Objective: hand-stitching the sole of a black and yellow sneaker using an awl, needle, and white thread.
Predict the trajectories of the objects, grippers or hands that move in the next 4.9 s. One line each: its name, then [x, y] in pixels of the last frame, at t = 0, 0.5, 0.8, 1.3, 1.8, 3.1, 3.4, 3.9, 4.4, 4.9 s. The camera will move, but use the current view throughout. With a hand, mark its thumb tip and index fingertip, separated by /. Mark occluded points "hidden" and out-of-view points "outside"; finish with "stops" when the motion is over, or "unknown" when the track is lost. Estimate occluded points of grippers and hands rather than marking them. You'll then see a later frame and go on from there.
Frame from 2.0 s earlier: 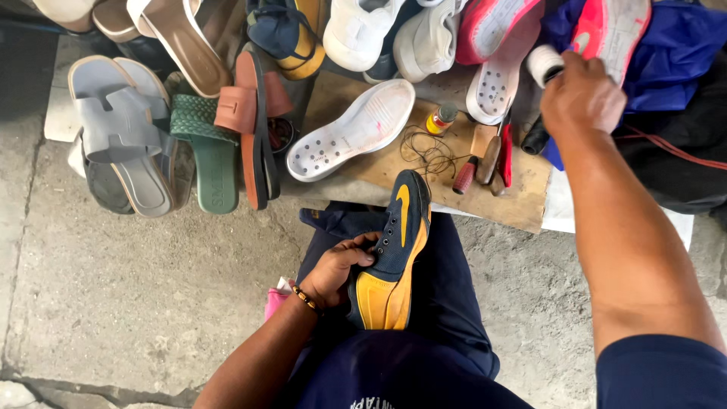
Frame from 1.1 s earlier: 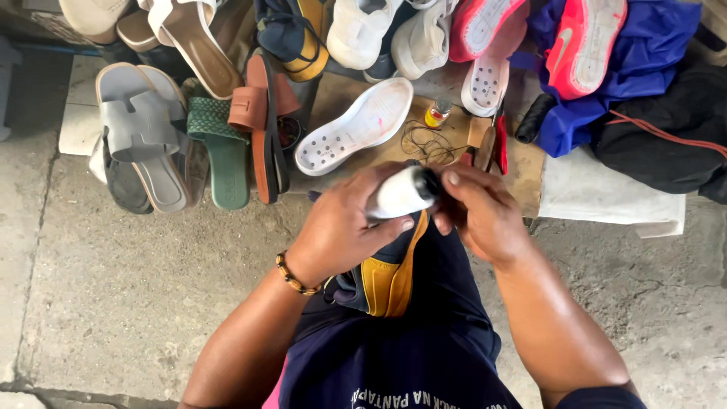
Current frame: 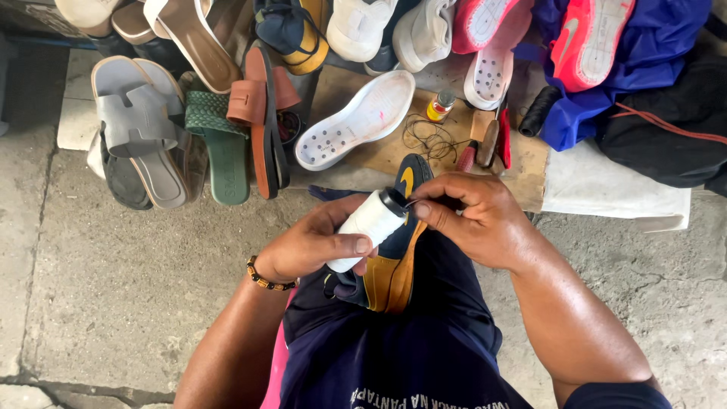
white thread spool: [368, 229] [370, 233] [366, 217] [360, 238] [363, 233] [365, 215] [361, 202] [311, 156] [290, 158] [341, 176]
left hand: [370, 250]/[391, 223] [377, 250]/[395, 223] [359, 215]/[396, 208] [335, 247]/[392, 232] [347, 238]/[394, 220] [373, 225]/[394, 201] [372, 212]/[378, 187] [297, 147]/[326, 131] [272, 150]/[306, 126] [340, 170]/[363, 147]
right hand: [414, 201]/[411, 200] [405, 195]/[402, 204] [421, 212]/[417, 223] [466, 183]/[454, 192] [399, 215]/[402, 194] [423, 216]/[409, 192] [420, 216]/[419, 233] [462, 210]/[462, 214] [456, 224]/[448, 241] [396, 230]/[393, 249]

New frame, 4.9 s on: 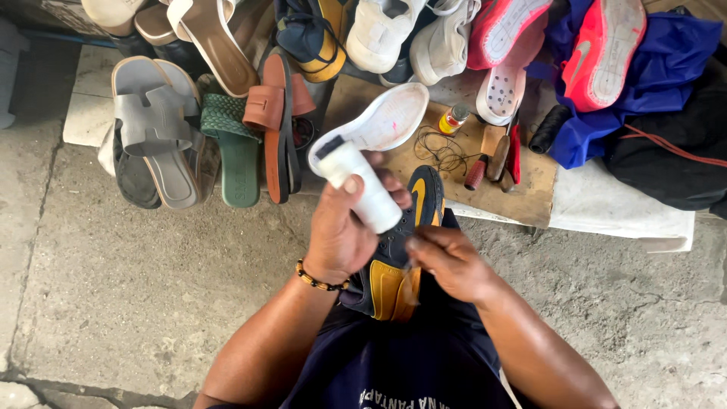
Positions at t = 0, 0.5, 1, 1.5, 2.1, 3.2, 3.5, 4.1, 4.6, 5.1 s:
white thread spool: [358, 185] [363, 187] [283, 157] [371, 189] [318, 177] [414, 208] [421, 210] [429, 211] [431, 211] [422, 211]
pair of terracotta slide sandals: [278, 125] [278, 125] [278, 125] [278, 125] [278, 125] [278, 125] [261, 107] [256, 101] outside outside
left hand: [359, 180]/[381, 158] [364, 181]/[384, 160] [265, 144]/[289, 122] [376, 178]/[394, 163] [305, 155]/[329, 145] [385, 191]/[393, 171] [303, 150]/[275, 133] [281, 138]/[263, 133] [179, 14]/[154, 12] [212, 44]/[184, 25]
right hand: [406, 241]/[402, 259] [437, 241]/[447, 197] [494, 224]/[499, 251] [418, 226]/[402, 229] [461, 239]/[449, 223] [414, 233]/[412, 228] [431, 234]/[434, 245] [437, 233]/[429, 226] [440, 234]/[431, 227] [431, 233]/[426, 239]

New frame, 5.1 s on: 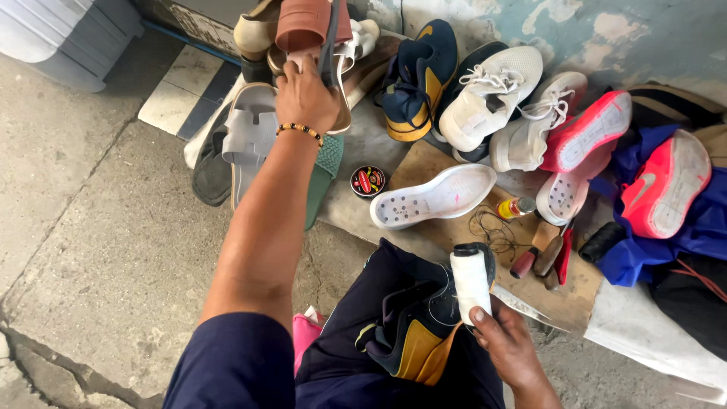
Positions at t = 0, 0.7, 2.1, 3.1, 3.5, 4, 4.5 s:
white thread spool: [471, 284] [388, 210] [367, 121] [373, 131] stops
pair of terracotta slide sandals: [312, 34] [310, 73] stops
left hand: [328, 88]/[312, 68] [388, 180]/[392, 168] [381, 145]/[364, 94] [381, 225]/[380, 177] [479, 317]/[499, 296] [376, 243]/[393, 236] [487, 321]/[510, 296]
right hand: [475, 308]/[466, 312] [477, 324]/[458, 326] [463, 344]/[475, 369] [545, 288]/[527, 269] [571, 297]/[551, 282] [602, 295]/[589, 289] [581, 308]/[576, 299]

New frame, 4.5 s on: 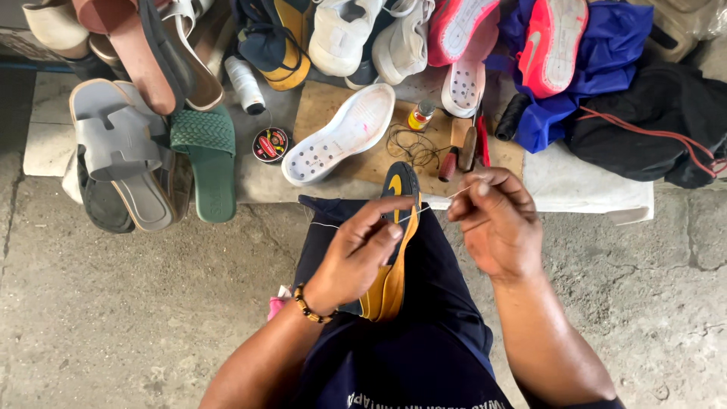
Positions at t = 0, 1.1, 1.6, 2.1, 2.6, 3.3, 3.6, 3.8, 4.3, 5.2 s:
black and yellow sneaker: [390, 259] [348, 270] [358, 280] [363, 277] [367, 273] stops
wooden-handled awl: [468, 147] [468, 147] [468, 147] [473, 145] [486, 151] [436, 237] [436, 241] [437, 243] [441, 247] [437, 241]
left hand: [397, 232]/[413, 200] [380, 218]/[376, 232] [376, 240]/[379, 244] [382, 243]/[382, 242] [398, 231]/[387, 235] [389, 233]/[380, 235] [391, 231]/[382, 235] [389, 233]/[381, 236] [392, 216]/[386, 228] [397, 226]/[393, 240]
right hand: [481, 185]/[475, 179] [390, 229]/[390, 234] [462, 181]/[464, 170] [471, 155]/[477, 141] [467, 162]/[470, 149] [432, 248]/[422, 227] [431, 245]/[417, 221] [437, 247]/[420, 226] [441, 258]/[424, 231] [441, 249]/[420, 228]

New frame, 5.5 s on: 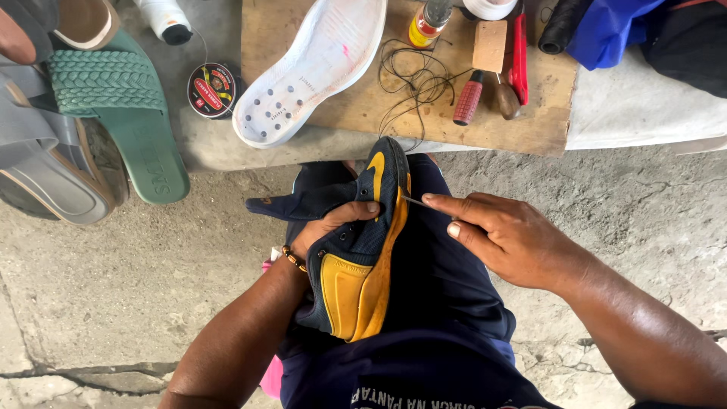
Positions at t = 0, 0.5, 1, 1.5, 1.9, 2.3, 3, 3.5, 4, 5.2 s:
black and yellow sneaker: [361, 247] [361, 247] [361, 247] [366, 245] [366, 247] [367, 245] [368, 251] [368, 251] [368, 251] [369, 229]
wooden-handled awl: [448, 212] [448, 210] [447, 210] [444, 206] [431, 197] [427, 195] [446, 200] [445, 208] [437, 196] [464, 226]
left hand: [392, 193]/[388, 203] [394, 191]/[389, 201] [393, 194]/[388, 203] [386, 196]/[378, 197] [399, 208]/[394, 189] [391, 205]/[391, 187] [326, 221]/[318, 229] [357, 205]/[356, 192] [305, 221]/[316, 209] [362, 205]/[364, 204]
right hand: [455, 226]/[426, 197] [452, 220]/[425, 190] [451, 219]/[426, 195] [462, 217]/[426, 194] [457, 208]/[416, 193] [450, 208]/[412, 191] [433, 201]/[413, 160] [450, 199]/[444, 199] [430, 206]/[444, 203] [444, 168]/[438, 197]

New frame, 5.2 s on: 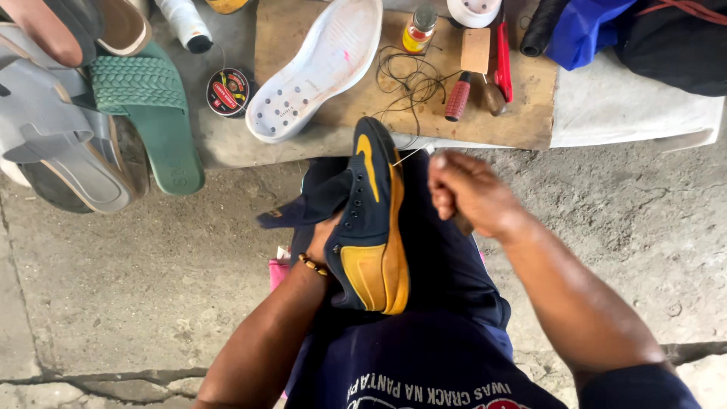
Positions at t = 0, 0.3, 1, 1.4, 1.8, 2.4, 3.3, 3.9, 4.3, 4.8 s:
black and yellow sneaker: [370, 223] [374, 227] [367, 231] [369, 230] [361, 214] [350, 214] [308, 178] [295, 199] [255, 161] [336, 244]
wooden-handled awl: [457, 210] [589, 127] [617, 96] [433, 177] [550, 119] [446, 163] [424, 225] [456, 162] [562, 152] [415, 197]
left hand: [364, 199]/[366, 200] [363, 206]/[365, 200] [349, 221]/[358, 207] [366, 209]/[373, 206] [344, 203]/[341, 202] [326, 207]/[329, 194] [269, 149]/[281, 124] [249, 193]/[261, 165] [254, 192]/[259, 173] [329, 216]/[321, 194]
right hand: [437, 157]/[433, 184] [653, 51]/[603, 87] [589, 79]/[580, 93] [414, 181]/[400, 144] [520, 102]/[517, 99] [426, 159]/[429, 135] [396, 240]/[395, 237] [441, 175]/[449, 171] [553, 158]/[567, 165] [376, 219]/[365, 177]

